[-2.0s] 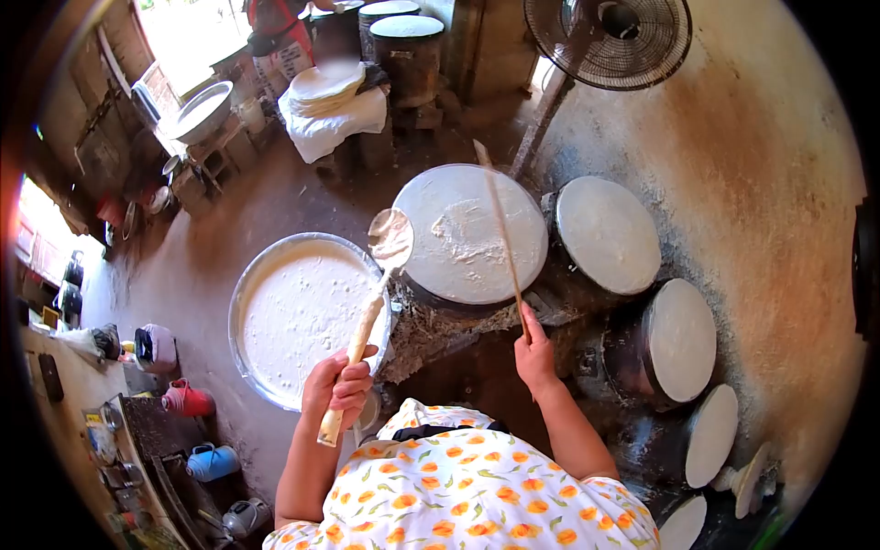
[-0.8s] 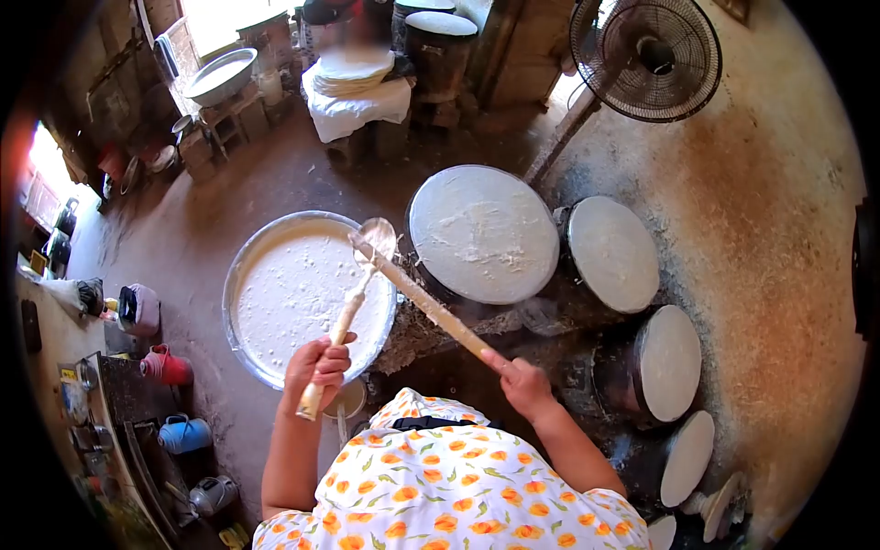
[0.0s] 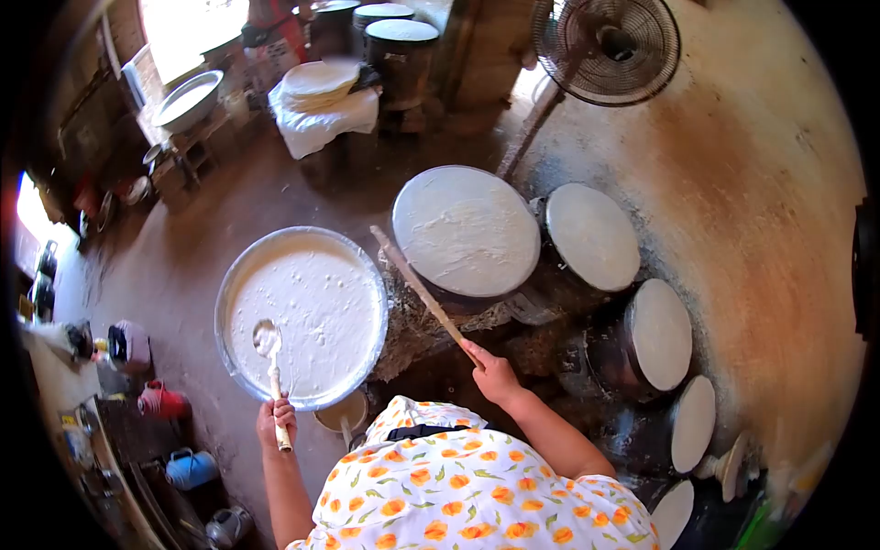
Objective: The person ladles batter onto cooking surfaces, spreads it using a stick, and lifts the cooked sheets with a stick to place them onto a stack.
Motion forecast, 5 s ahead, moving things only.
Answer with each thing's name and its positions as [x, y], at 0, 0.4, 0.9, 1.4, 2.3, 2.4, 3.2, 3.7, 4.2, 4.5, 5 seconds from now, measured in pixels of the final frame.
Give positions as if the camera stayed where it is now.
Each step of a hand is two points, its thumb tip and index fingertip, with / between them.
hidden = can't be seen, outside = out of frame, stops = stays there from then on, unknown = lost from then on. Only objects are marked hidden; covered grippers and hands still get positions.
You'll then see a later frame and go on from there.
metal ladle with wooden handle: [274, 379] [306, 366] [329, 363] stops
long flat wooden stick: [426, 296] [439, 340] [594, 397] [671, 453] outside outside outside outside outside outside [668, 454]
thin round cooked sheet: [671, 514] [671, 514] [671, 514] [671, 514] [671, 514] [671, 514] outside outside outside outside hidden
left hand: [270, 399]/[281, 393] [311, 374]/[319, 376] [439, 396]/[440, 399] [516, 392]/[518, 395] [644, 468]/[641, 470] [653, 491]/[650, 491] outside outside outside [598, 513]/[600, 510] [455, 438]/[453, 435]
right hand: [481, 365]/[470, 338] [482, 415]/[478, 388] [581, 463]/[591, 443] [634, 502]/[641, 501] outside outside outside outside outside outside [632, 497]/[648, 482]

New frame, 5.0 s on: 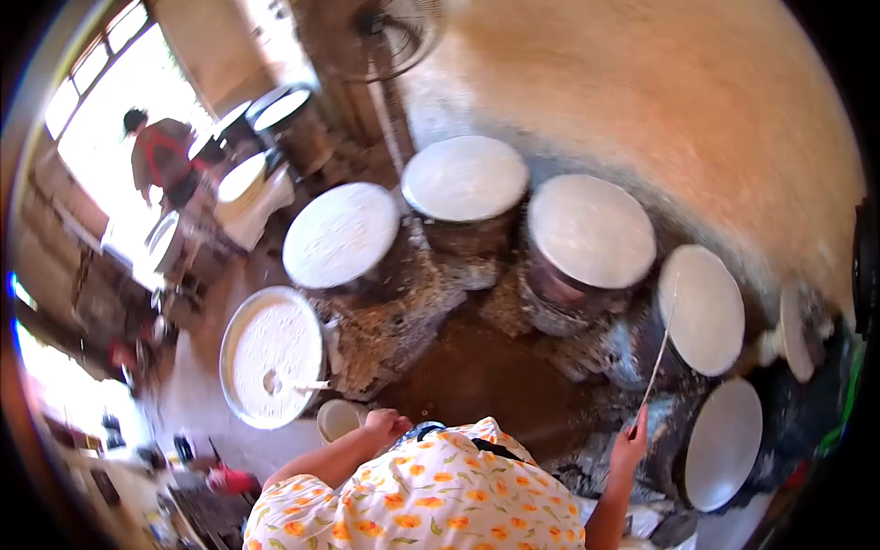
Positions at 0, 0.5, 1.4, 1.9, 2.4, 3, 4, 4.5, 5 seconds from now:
metal ladle with wooden handle: [297, 385] [278, 377] [241, 365] [160, 361] [213, 387] [196, 356] [754, 304] [787, 445] [762, 448]
long flat wooden stick: [659, 360] [443, 272] [419, 282] [391, 280] [391, 283] [413, 287] [704, 352] [727, 483] [684, 503]
left hand: [399, 414]/[400, 412] [311, 374]/[325, 375] [258, 380]/[261, 380] [175, 395]/[185, 385] [228, 406]/[235, 403] [214, 386]/[221, 379] [667, 318]/[658, 329] [742, 450]/[739, 450] [726, 436]/[739, 439]
right hand: [630, 431]/[645, 406] [473, 349]/[467, 321] [456, 353]/[446, 332] [438, 338]/[427, 319] [437, 337]/[426, 319] [441, 345]/[437, 322] [653, 452]/[677, 430] [653, 513]/[688, 509] [624, 514]/[653, 517]

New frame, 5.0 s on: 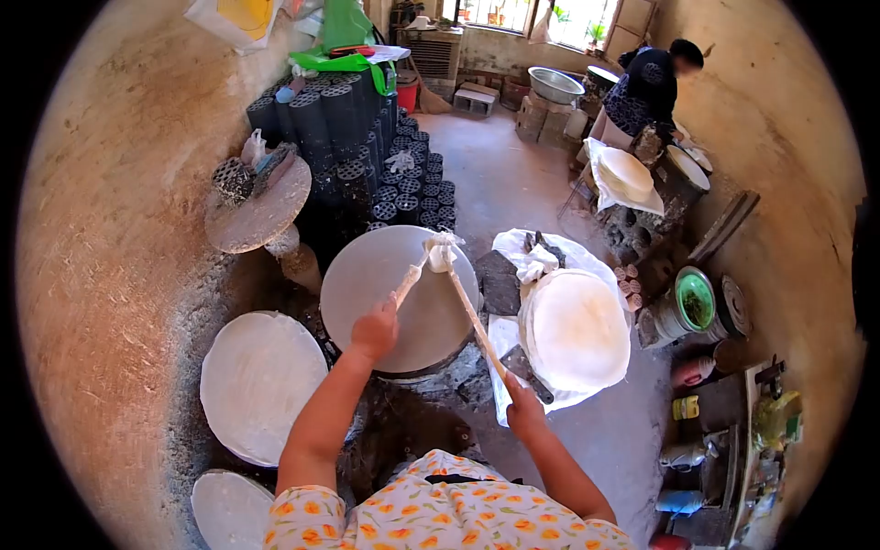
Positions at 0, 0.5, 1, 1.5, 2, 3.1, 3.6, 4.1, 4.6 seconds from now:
metal ladle with wooden handle: [407, 285] [377, 219] [345, 257] [335, 285] [318, 287] [302, 305] [285, 321] [309, 357] [302, 384]
long flat wooden stick: [481, 333] [480, 327] [446, 286] [447, 290] [381, 321] [398, 333] [414, 335] [443, 344] [458, 359]
left hand: [392, 320]/[392, 294] [369, 267]/[365, 238] [335, 291]/[349, 286] [332, 323]/[344, 319] [318, 327]/[328, 326] [310, 343]/[319, 338] [293, 362]/[306, 345] [323, 393]/[329, 378] [316, 423]/[328, 402]
right hand: [513, 405]/[508, 373] [507, 412]/[504, 383] [471, 348]/[461, 319] [470, 364]/[462, 335] [445, 370]/[423, 351] [479, 349]/[454, 339] [497, 333]/[470, 329] [524, 338]/[498, 335] [533, 381]/[518, 371]

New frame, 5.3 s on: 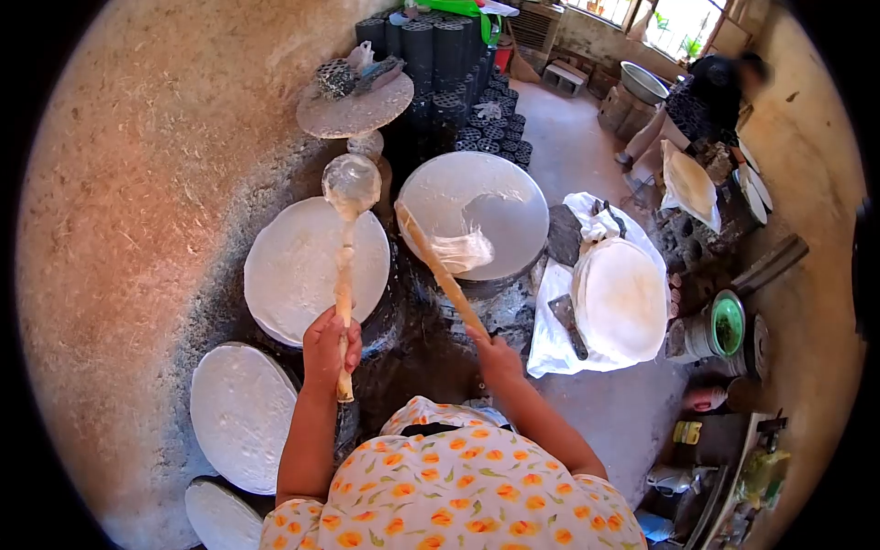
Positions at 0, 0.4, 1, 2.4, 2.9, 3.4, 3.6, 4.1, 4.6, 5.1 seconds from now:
metal ladle with wooden handle: [345, 272] [355, 270] [384, 255] [393, 258] [418, 262] [422, 246] [425, 246] [444, 233] [444, 229] [411, 248]
long flat wooden stick: [447, 280] [515, 292] [526, 279] [526, 240] [481, 247] [493, 252] [539, 247] [497, 211] [486, 233] [475, 204]
left hand: [340, 316]/[355, 304] [348, 313]/[363, 305] [376, 297]/[390, 290] [391, 305]/[400, 293] [411, 305]/[420, 307] [420, 276]/[425, 281] [427, 275]/[431, 277] [443, 263]/[446, 267] [451, 246]/[453, 253] [406, 272]/[416, 268]
right hand: [492, 355]/[477, 330] [537, 374]/[529, 347] [559, 351]/[548, 329] [552, 298]/[544, 269] [525, 309]/[512, 281] [546, 304]/[528, 279] [559, 317]/[549, 286] [530, 301]/[522, 267] [523, 288]/[513, 257] [539, 292]/[527, 257]

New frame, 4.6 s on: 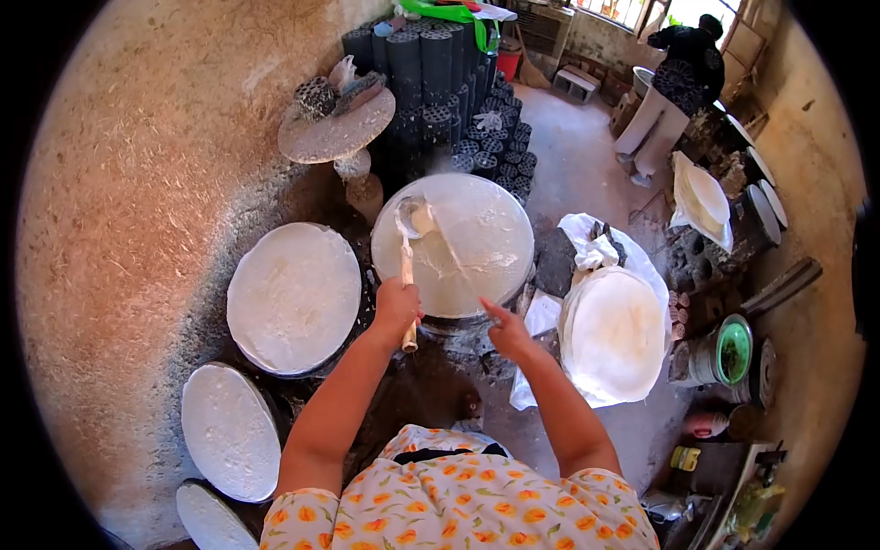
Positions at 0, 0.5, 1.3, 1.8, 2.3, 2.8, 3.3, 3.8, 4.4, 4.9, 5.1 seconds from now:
metal ladle with wooden handle: [407, 269] [357, 299] [306, 300] [303, 316] [175, 534] hidden hidden hidden hidden hidden hidden
long flat wooden stick: [461, 268] [435, 246] [477, 321] [469, 290] [355, 293] [308, 333] [325, 328] [336, 341] [408, 301] [466, 287] [472, 309]
left hand: [413, 288]/[416, 295] [353, 324]/[366, 317] [304, 345]/[324, 323] [296, 350]/[312, 337] outside/[200, 541] outside outside outside [282, 456]/[282, 447] [254, 343]/[250, 349] [257, 333]/[254, 342]
right hand: [498, 328]/[488, 294] [504, 343]/[489, 306] [529, 389]/[512, 364] [526, 351]/[506, 325] [422, 325]/[394, 307] [382, 349]/[347, 337] [360, 352]/[331, 333] [388, 375]/[362, 356] [486, 359]/[460, 334] [519, 381]/[507, 351] [516, 398]/[506, 370]

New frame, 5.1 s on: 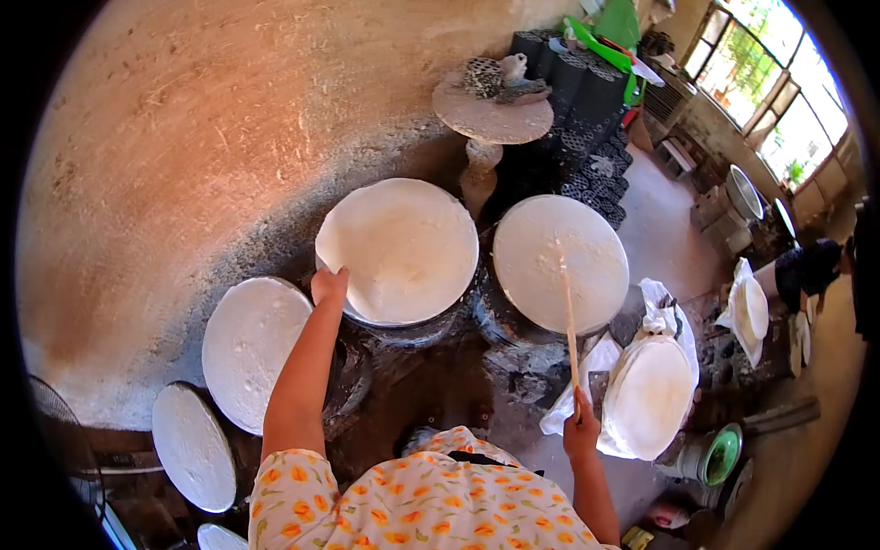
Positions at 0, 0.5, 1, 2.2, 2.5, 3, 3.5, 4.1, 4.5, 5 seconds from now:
long flat wooden stick: [571, 327] [596, 346] [663, 440] [550, 345] [391, 439] outside outside outside outside outside
thin round cooked sheet: [397, 250] [463, 215] [727, 310] [660, 409] hidden hidden hidden hidden hidden hidden
left hand: [345, 270]/[334, 276] [435, 216]/[438, 213] [704, 339]/[708, 332] [455, 484]/[447, 469] outside outside outside outside unknown
right hand: [576, 417]/[579, 390] [588, 433]/[597, 406] [618, 493]/[636, 477] [589, 418]/[582, 396] [487, 468]/[461, 459] outside outside outside outside outside

